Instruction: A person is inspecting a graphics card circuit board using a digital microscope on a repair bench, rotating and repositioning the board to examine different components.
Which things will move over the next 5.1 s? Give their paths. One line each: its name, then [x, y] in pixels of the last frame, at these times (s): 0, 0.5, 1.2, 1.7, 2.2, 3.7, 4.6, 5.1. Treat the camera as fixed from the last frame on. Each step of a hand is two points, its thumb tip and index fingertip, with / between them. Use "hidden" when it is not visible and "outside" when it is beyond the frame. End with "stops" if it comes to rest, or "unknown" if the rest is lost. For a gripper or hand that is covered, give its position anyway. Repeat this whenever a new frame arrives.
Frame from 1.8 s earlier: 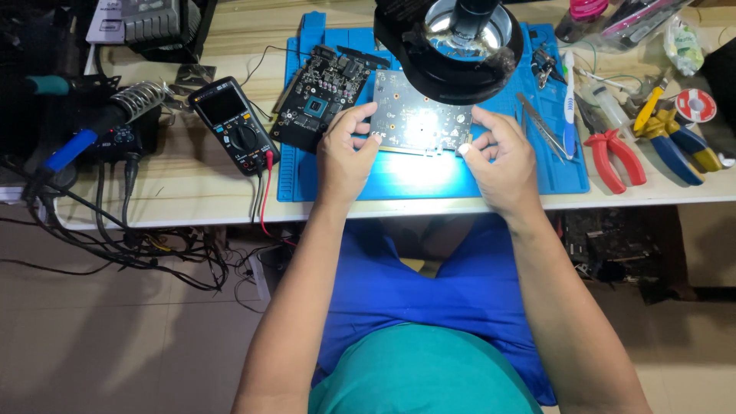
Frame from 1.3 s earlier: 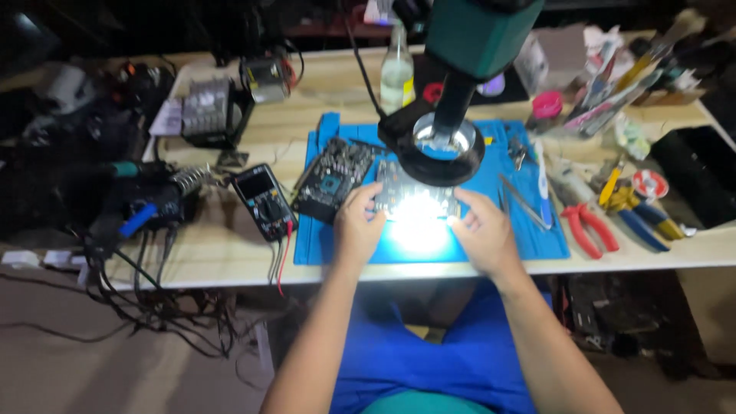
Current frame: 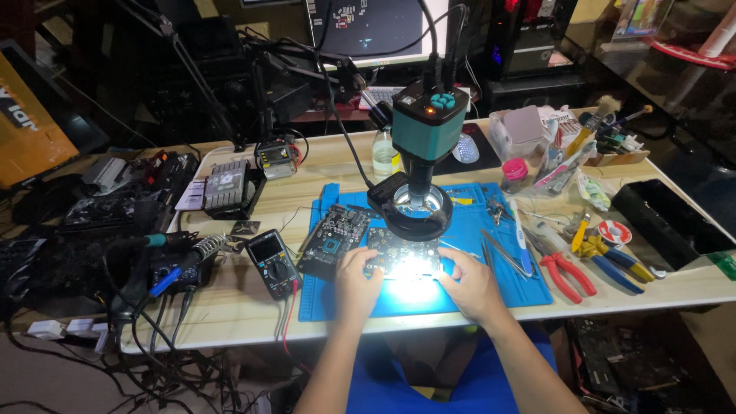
black graphics card circuit board, back side up: [404, 252] [404, 253] [404, 251] [404, 253] [407, 255] [418, 259] stops
left hand: [376, 271]/[375, 254] [377, 270]/[375, 256] [376, 269]/[377, 257] [377, 270]/[378, 257] [381, 270]/[381, 258] [387, 275]/[390, 263] [387, 273]/[390, 262] [390, 277]/[388, 256]
right hand: [440, 276]/[439, 252] [439, 273]/[439, 252] [439, 271]/[438, 253] [441, 271]/[440, 253] [441, 271]/[441, 254] [451, 269]/[453, 256] stops

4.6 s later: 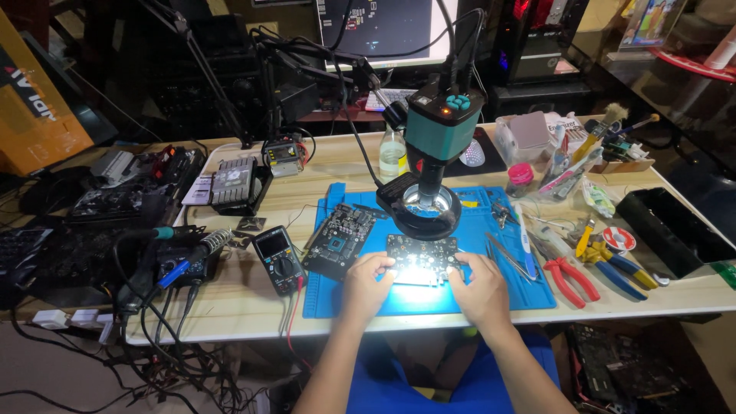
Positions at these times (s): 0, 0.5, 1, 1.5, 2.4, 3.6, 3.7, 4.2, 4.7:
black graphics card circuit board, back side up: [422, 260] [425, 259] [428, 259] [433, 261] [437, 261] [438, 273] [439, 272] [438, 273] [442, 277]
left hand: [391, 273]/[394, 263] [394, 278]/[392, 257] [397, 280]/[395, 259] [401, 281]/[398, 264] [406, 292]/[403, 263] [401, 284]/[400, 274] [403, 284]/[400, 275] [422, 301]/[407, 262] [428, 319]/[410, 248]
right hand: [454, 272]/[456, 259] [456, 271]/[460, 257] [456, 269]/[461, 255] [456, 271]/[464, 258] [452, 274]/[464, 255] [453, 272]/[466, 254] stops

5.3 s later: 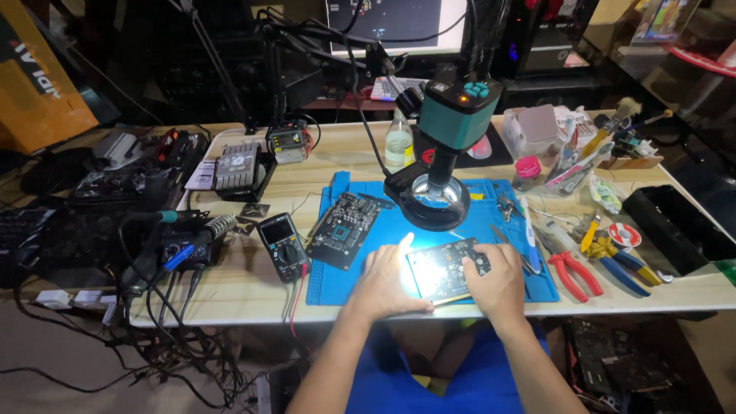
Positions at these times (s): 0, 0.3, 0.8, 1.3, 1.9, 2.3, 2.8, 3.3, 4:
left hand: [429, 313]/[408, 235] [433, 315]/[411, 240] [433, 319]/[410, 240] [435, 317]/[412, 240] [433, 314]/[411, 240] [433, 313]/[413, 242] [435, 311]/[417, 263] [431, 311]/[414, 252] [431, 318]/[410, 236]

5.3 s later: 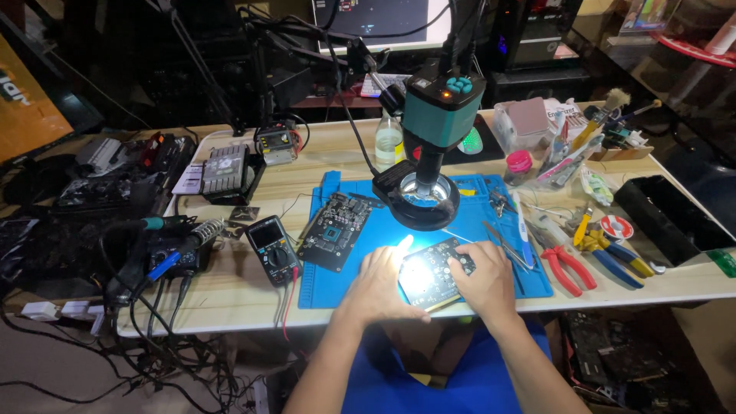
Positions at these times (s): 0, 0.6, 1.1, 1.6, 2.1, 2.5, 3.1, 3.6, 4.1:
left hand: [431, 320]/[410, 238] [422, 315]/[402, 240] [421, 315]/[398, 240] [422, 315]/[399, 240] [424, 313]/[401, 244] [422, 313]/[401, 243] [423, 313]/[401, 244] [422, 313]/[401, 246] [419, 317]/[394, 243]
right hand: [452, 261]/[457, 252] [454, 261]/[455, 251] [494, 216]/[497, 203] [422, 189]/[436, 154] [419, 186]/[438, 155] [422, 185]/[440, 156] [422, 187]/[438, 157] [475, 215]/[482, 197] [456, 268]/[462, 256]

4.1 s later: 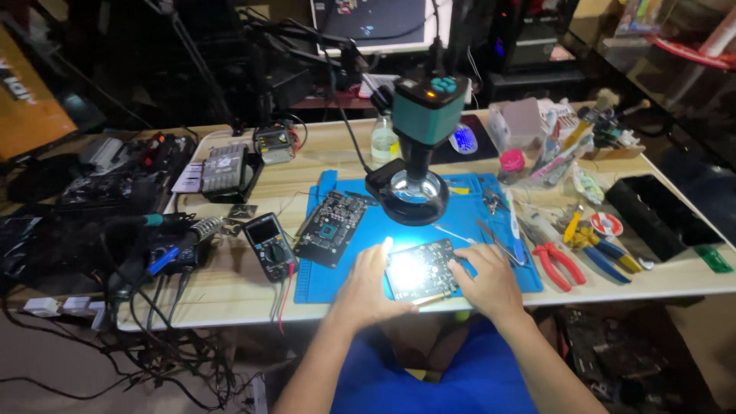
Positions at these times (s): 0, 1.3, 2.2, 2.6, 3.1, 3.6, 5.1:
black graphics card circuit board, back side up: [421, 271] [417, 272] [415, 273] [414, 275] [411, 275] [407, 277] [396, 280]
left hand: [412, 312]/[388, 241] [411, 303]/[390, 256] [415, 308]/[392, 249] [415, 309]/[393, 257] [413, 307]/[388, 251] [408, 311]/[384, 254] [398, 307]/[375, 265]
right hand: [450, 265]/[455, 253] [442, 278]/[448, 256] [439, 292]/[442, 261] [438, 296]/[442, 263] [437, 296]/[442, 266] [436, 299]/[439, 271] [436, 295]/[435, 281]

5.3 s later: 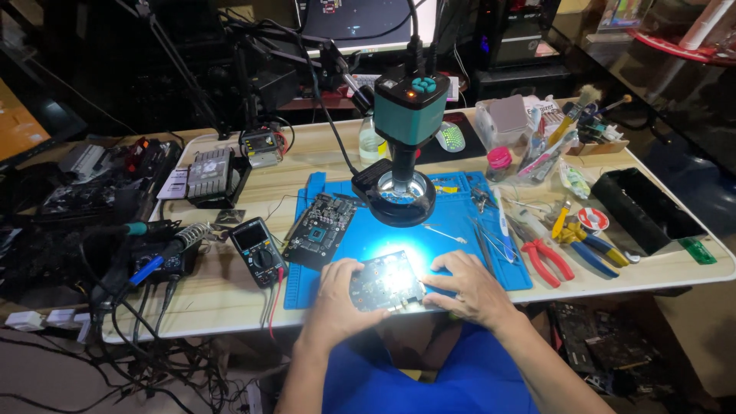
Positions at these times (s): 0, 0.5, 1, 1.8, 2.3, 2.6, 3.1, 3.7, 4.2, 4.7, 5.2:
black graphics card circuit board, back side up: [385, 284] [384, 282] [382, 273] [388, 270] [380, 264] [377, 264] [379, 259] [375, 256] [375, 254] [374, 253] [372, 246]
left hand: [386, 313]/[363, 270] [387, 311]/[362, 268] [386, 306]/[361, 259] [389, 307]/[362, 246] [384, 304]/[358, 241] [380, 299]/[355, 242] [380, 291]/[353, 242] [373, 284]/[345, 239] [371, 282]/[343, 238] [362, 277]/[336, 242] [346, 278]/[336, 237]
right hand: [426, 301]/[425, 285] [424, 297]/[425, 284] [412, 290]/[422, 273] [414, 287]/[422, 271] [415, 280]/[418, 263] [412, 278]/[417, 264] [414, 272]/[419, 260] [415, 269]/[416, 256] [416, 265]/[414, 251] stops

